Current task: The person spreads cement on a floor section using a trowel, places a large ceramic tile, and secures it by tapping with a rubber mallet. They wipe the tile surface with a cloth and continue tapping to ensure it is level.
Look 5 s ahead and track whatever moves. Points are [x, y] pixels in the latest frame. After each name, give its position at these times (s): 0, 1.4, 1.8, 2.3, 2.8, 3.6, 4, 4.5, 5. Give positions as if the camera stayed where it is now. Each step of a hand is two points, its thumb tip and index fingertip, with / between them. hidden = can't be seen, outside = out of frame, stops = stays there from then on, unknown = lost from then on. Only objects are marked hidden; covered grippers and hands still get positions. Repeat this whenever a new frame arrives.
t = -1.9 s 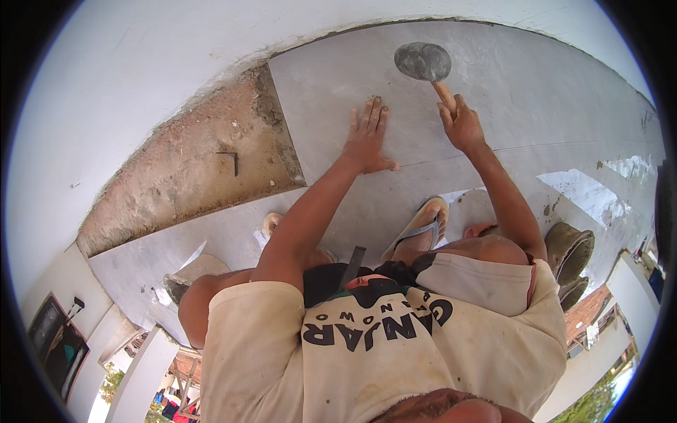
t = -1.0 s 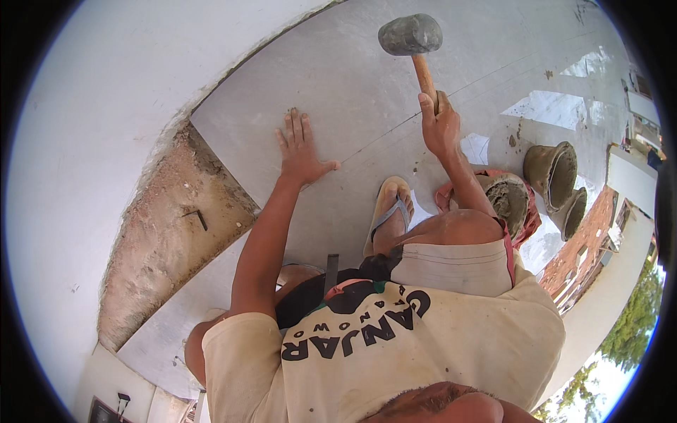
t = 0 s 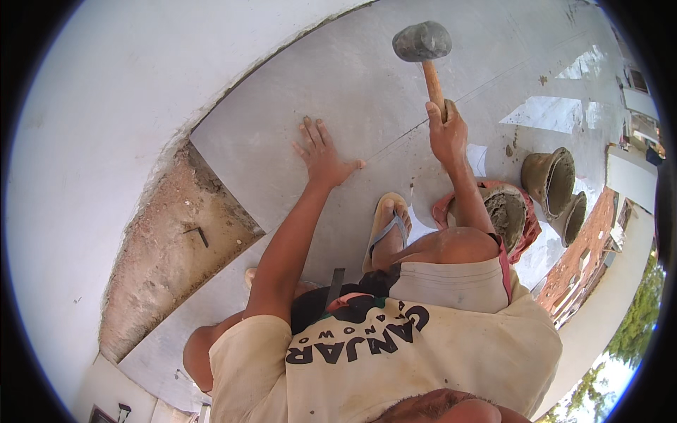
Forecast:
rubber mallet with wooden handle: [427, 60] [410, 80] [413, 86] [411, 84] [407, 89] [434, 82] [422, 82] [401, 52] [406, 53]
right hand: [430, 100]/[438, 106] [416, 111]/[427, 115] [416, 121]/[430, 118] [414, 120]/[433, 114] [410, 126]/[421, 126] [435, 115]/[440, 121] [420, 114]/[430, 118] [411, 77]/[423, 80] [408, 89]/[421, 89]

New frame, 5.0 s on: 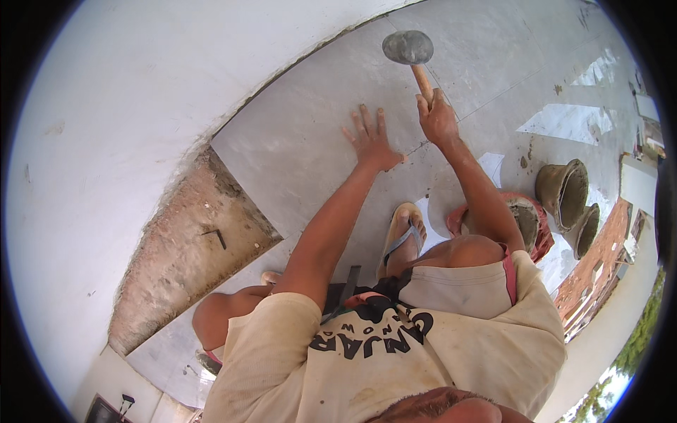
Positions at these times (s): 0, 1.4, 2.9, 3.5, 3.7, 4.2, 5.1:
rubber mallet with wooden handle: [415, 63] [411, 87] [492, 62] [508, 64] [493, 80] [465, 121] [487, 114]
right hand: [417, 100]/[430, 99] [420, 121]/[432, 122] [495, 91]/[502, 100] [499, 94]/[503, 106] [489, 112]/[491, 123] [454, 152]/[462, 155] [469, 137]/[474, 146]

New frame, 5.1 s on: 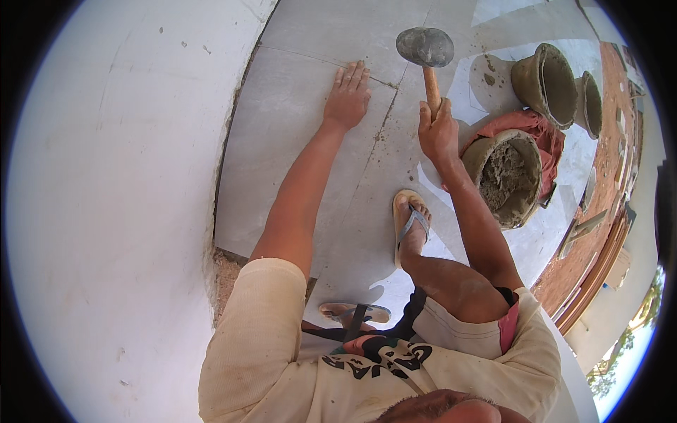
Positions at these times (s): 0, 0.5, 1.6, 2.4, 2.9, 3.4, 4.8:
rubber mallet with wooden handle: [427, 66] [414, 84] [405, 80] [399, 63] [396, 72] [401, 80] [407, 86]
right hand: [422, 103]/[434, 106] [420, 116]/[433, 117] [415, 112]/[428, 113] [412, 101]/[424, 100] [404, 109]/[416, 105] [412, 110]/[425, 109] [418, 126]/[429, 120]

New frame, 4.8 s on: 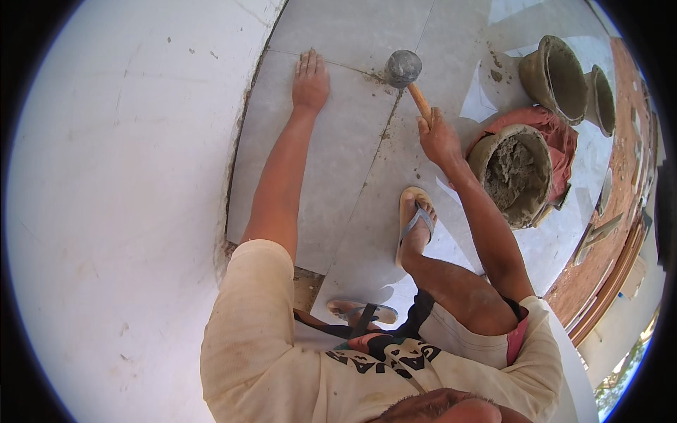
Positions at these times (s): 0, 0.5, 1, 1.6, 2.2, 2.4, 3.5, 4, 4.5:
rubber mallet with wooden handle: [409, 84] [441, 98] [448, 133] [450, 144] [463, 141] [463, 142] [463, 141] [449, 143] [434, 173]
left hand: [326, 69]/[320, 56] [341, 72]/[336, 57] [391, 96]/[398, 79] [389, 110]/[396, 92] [344, 225]/[326, 181] [349, 225]/[325, 182] [358, 209]/[333, 177] [434, 195]/[424, 199] [402, 222]/[391, 222]
right hand: [422, 123]/[433, 118] [443, 135]/[453, 134] [445, 169]/[465, 153] [449, 179]/[463, 165] [458, 176]/[458, 178] [458, 174]/[460, 187] [464, 191]/[476, 180] [458, 202]/[454, 201] [558, 180]/[549, 174]

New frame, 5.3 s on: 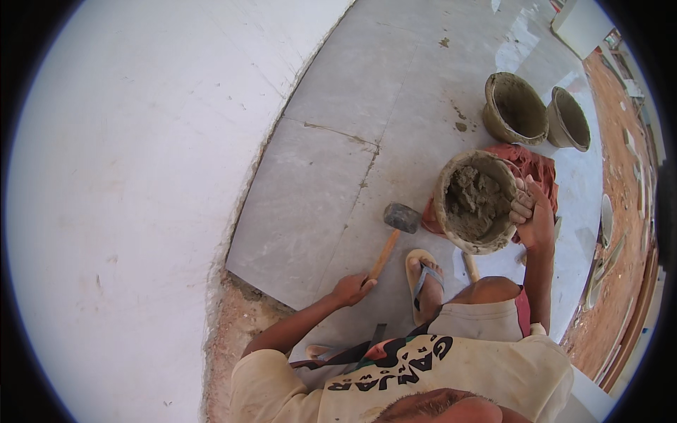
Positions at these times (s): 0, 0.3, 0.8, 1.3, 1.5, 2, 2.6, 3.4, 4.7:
rubber mallet with wooden handle: [398, 229] [400, 231] [400, 229] [399, 229] [398, 237] [391, 258] [392, 276] stops
bucket filled with cement mortar: [477, 201] [482, 172] [443, 101] stops
red cloth: [529, 169] [529, 169] [529, 169] [487, 194] [485, 195] [422, 184] [387, 171] [353, 239] [297, 164]
left hand: [375, 283]/[364, 283] [370, 284]/[360, 286] [376, 279]/[366, 272] [387, 272]/[378, 257] [385, 277]/[377, 264] [385, 301]/[378, 288] [351, 316]/[344, 309] [362, 243]/[334, 221] [306, 167]/[289, 152]
right hand: [527, 178]/[523, 186] [524, 113]/[514, 116] [471, 60]/[465, 65] [517, 163]/[534, 161] [510, 194]/[523, 188] [444, 157]/[443, 159] [375, 155]/[381, 142] [361, 203]/[361, 202] [430, 149]/[433, 149]

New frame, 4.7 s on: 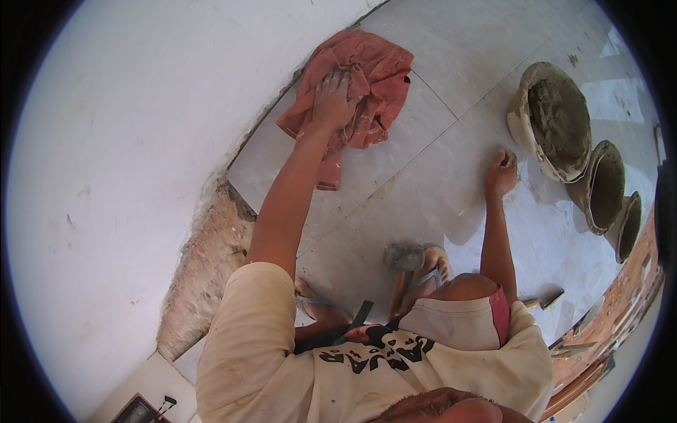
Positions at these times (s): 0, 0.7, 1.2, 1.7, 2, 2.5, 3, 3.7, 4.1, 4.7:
rubber mallet with wooden handle: [402, 269] [402, 269] [402, 269] [402, 269] [402, 269] [402, 269] [401, 269] [553, 255] [544, 256] hidden
red cloth: [351, 93] [286, 265] [282, 303] [371, 180] [390, 177] [274, 272] [269, 276] [253, 312] hidden hidden
left hand: [358, 96]/[345, 70] [278, 282]/[282, 267] [290, 322]/[293, 313] [386, 178]/[393, 159] [404, 180]/[406, 164] [272, 283]/[273, 271] [270, 288]/[263, 278] [264, 166]/[253, 142] [388, 60]/[381, 40] outside
right hand: [503, 151]/[505, 151] [498, 148]/[500, 145] [456, 198]/[456, 193] [460, 184]/[460, 177] [458, 196]/[458, 191] [485, 188]/[486, 183] [399, 272]/[397, 239] [544, 251]/[560, 248] [540, 257]/[553, 262] [522, 275]/[531, 288]

